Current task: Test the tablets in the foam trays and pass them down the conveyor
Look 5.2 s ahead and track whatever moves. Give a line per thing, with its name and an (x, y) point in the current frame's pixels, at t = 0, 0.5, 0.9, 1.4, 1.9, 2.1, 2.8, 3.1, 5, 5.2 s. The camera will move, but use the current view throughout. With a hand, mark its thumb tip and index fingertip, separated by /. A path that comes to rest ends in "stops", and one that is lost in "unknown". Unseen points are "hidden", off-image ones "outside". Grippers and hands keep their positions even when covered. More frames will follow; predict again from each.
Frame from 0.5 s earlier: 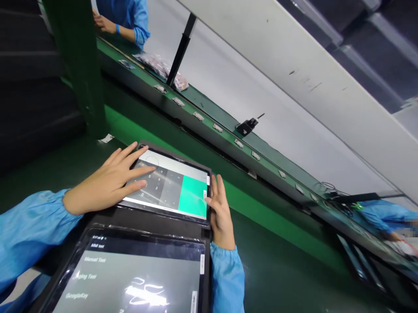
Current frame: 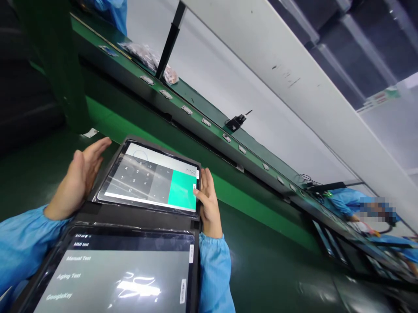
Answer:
left hand: (76, 149)/(107, 137) (52, 202)/(90, 176) (83, 191)/(111, 173) (65, 188)/(101, 175) (75, 177)/(112, 168) (95, 166)/(121, 161) (120, 156)/(133, 149) (78, 166)/(99, 148) (231, 234)/(229, 223) unknown
right hand: (192, 189)/(205, 167) (194, 185)/(208, 167) (181, 210)/(171, 201) (145, 251)/(145, 231) (105, 304)/(107, 273) (115, 296)/(117, 274) (131, 267)/(133, 234) (139, 285)/(133, 253) unknown

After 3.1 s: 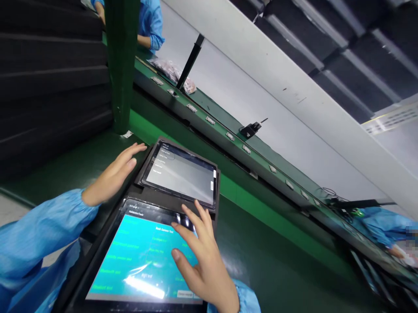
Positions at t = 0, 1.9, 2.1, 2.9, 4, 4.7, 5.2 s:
black foam tray with two tablets: (167, 210) hidden hidden (294, 212) (277, 214) stops
black foam tray with two tablets: hidden (196, 220) (196, 220) (196, 220) (165, 220) (161, 220) (166, 223)
left hand: (136, 158)/(145, 146) (245, 228)/(243, 221) unknown

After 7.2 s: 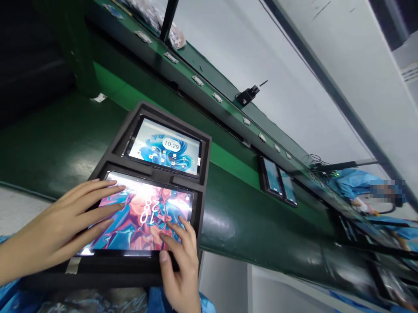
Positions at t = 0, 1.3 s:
left hand: (93, 225)/(125, 208) (130, 171)/(137, 166)
right hand: (164, 253)/(158, 237) (167, 199)/(165, 189)

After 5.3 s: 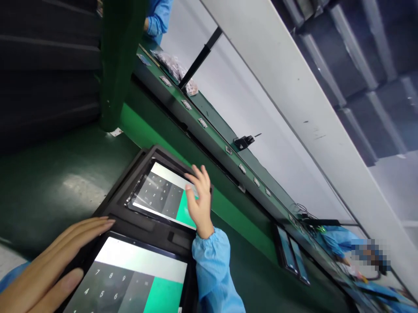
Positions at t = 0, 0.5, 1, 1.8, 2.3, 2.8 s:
right hand: (187, 185)/(184, 174) (195, 211)/(216, 194) (196, 207)/(216, 194) (180, 291)/(201, 261) outside/(196, 275) outside/(196, 275)

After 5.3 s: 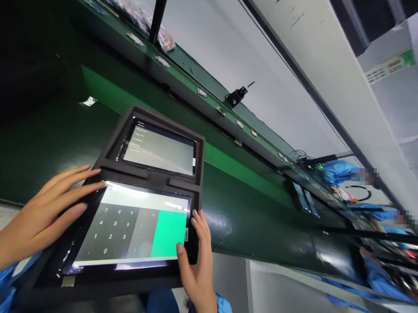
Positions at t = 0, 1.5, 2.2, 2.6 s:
left hand: (82, 206)/(104, 184) (137, 127)/(143, 123) (85, 177)/(99, 159) (106, 158)/(121, 144)
right hand: (182, 246)/(191, 222) (120, 243)/(137, 200) (204, 213)/(203, 204) (199, 206)/(196, 196)

